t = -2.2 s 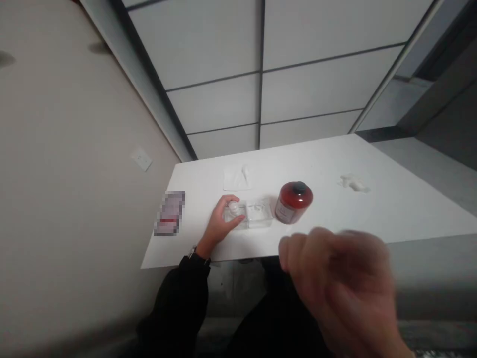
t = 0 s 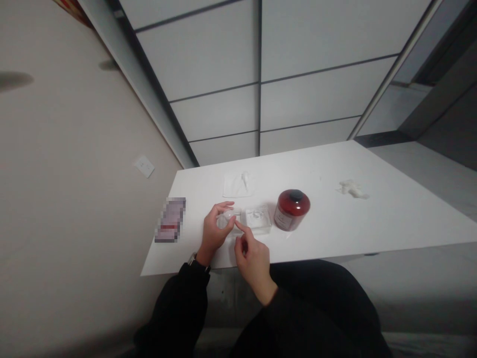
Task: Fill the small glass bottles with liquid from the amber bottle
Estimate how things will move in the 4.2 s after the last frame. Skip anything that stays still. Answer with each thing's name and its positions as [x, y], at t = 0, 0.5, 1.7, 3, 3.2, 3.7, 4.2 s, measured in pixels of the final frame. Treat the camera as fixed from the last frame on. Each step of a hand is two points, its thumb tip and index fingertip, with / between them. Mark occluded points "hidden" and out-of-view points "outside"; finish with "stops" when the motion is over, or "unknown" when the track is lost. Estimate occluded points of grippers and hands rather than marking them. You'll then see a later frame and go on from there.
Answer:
white pump top with tube: [244, 177] [244, 177] [244, 177] [241, 171] [248, 168] [250, 209] [252, 211]
left hand: [234, 216]/[228, 215] [234, 217]/[230, 214] [236, 214]/[233, 210] [247, 171]/[245, 167] [249, 173]/[248, 161] [254, 213]/[256, 203] [253, 226]/[265, 189]
right hand: [239, 237]/[235, 223] [238, 238]/[234, 224] [246, 231]/[260, 212] [244, 232]/[260, 213] [245, 232]/[260, 213] [245, 232]/[260, 212] [243, 236]/[262, 216]

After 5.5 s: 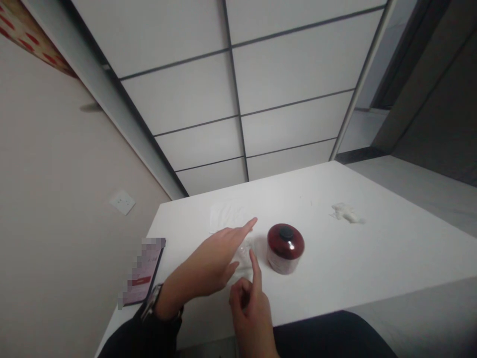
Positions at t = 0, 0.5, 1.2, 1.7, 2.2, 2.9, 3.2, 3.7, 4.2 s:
right hand: [236, 284]/[251, 253] [236, 284]/[252, 252] [241, 282]/[250, 254] [237, 285]/[252, 254] [264, 297]/[276, 281] [291, 255]/[304, 237] [289, 278]/[292, 266] [240, 286]/[228, 261] [240, 282]/[229, 261]

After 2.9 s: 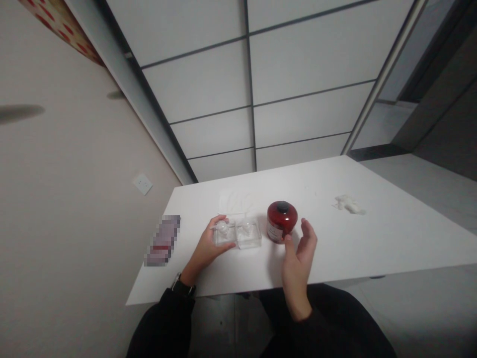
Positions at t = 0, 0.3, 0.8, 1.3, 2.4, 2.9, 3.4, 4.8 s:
white pump top with tube: [222, 229] [222, 229] [223, 227] [223, 227] [223, 225] [223, 225] [223, 227] [210, 207]
left hand: [235, 243]/[226, 219] [231, 241]/[227, 219] [230, 240]/[229, 224] [231, 242]/[222, 225] [231, 242]/[222, 225] [231, 241]/[223, 224] [232, 242]/[224, 224] [216, 212]/[208, 198]
right hand: [290, 233]/[304, 220] [286, 248]/[290, 239] [244, 256]/[234, 236] stops

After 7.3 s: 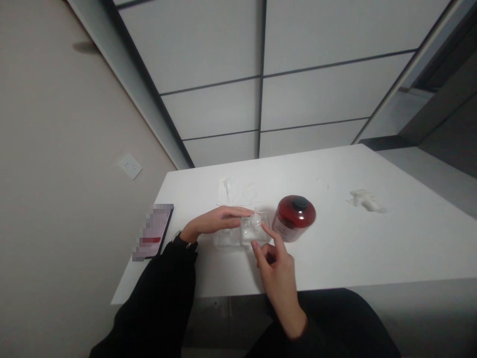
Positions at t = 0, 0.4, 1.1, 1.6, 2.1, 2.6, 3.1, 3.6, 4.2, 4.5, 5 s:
left hand: [242, 226]/[255, 219] [242, 215]/[255, 216] [235, 215]/[253, 214] [237, 224]/[255, 219] [237, 225]/[253, 221] [240, 227]/[255, 221] [242, 227]/[255, 220] [243, 231]/[257, 222] stops
right hand: [254, 242]/[259, 226] [249, 245]/[258, 233] [247, 254]/[235, 248] [247, 251]/[238, 240] [240, 247]/[238, 243] [243, 246]/[235, 236] [244, 248]/[235, 237] [247, 252]/[233, 242] [244, 249]/[235, 241] stops

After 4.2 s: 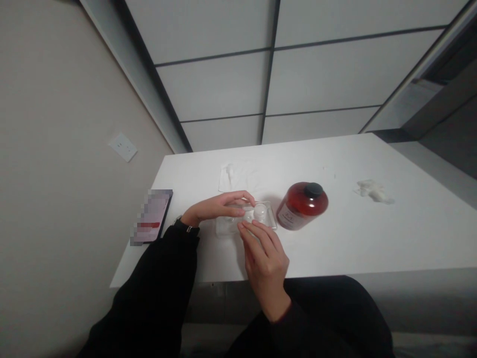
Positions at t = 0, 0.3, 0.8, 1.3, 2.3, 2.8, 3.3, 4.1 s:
left hand: [247, 216]/[253, 210] [248, 217]/[253, 212] [248, 218]/[257, 213] [248, 219]/[259, 208] [247, 220]/[261, 206] [246, 221]/[261, 202] [244, 222]/[260, 183] [259, 220]/[276, 191]

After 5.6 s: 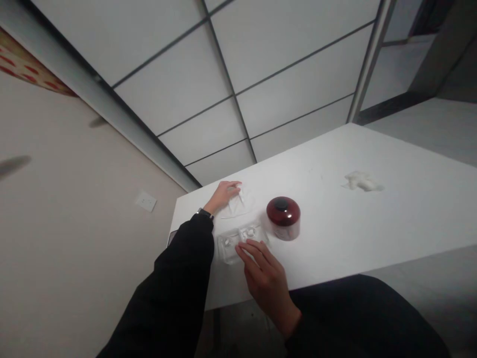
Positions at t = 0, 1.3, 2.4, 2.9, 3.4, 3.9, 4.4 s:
large amber bottle: [284, 218] [290, 223] [338, 206] [344, 204] [396, 207] [391, 209] [385, 213]
left hand: [241, 189]/[241, 185] [297, 217]/[292, 209] [280, 204]/[281, 196] [286, 208]/[292, 205] [297, 209]/[298, 196] [352, 278]/[325, 230] [310, 309]/[294, 259]
right hand: [250, 260]/[235, 249] [274, 228]/[292, 201] [318, 211]/[348, 188] [323, 209]/[354, 187] [356, 204]/[425, 190] [352, 207]/[418, 191] [345, 213]/[409, 194]

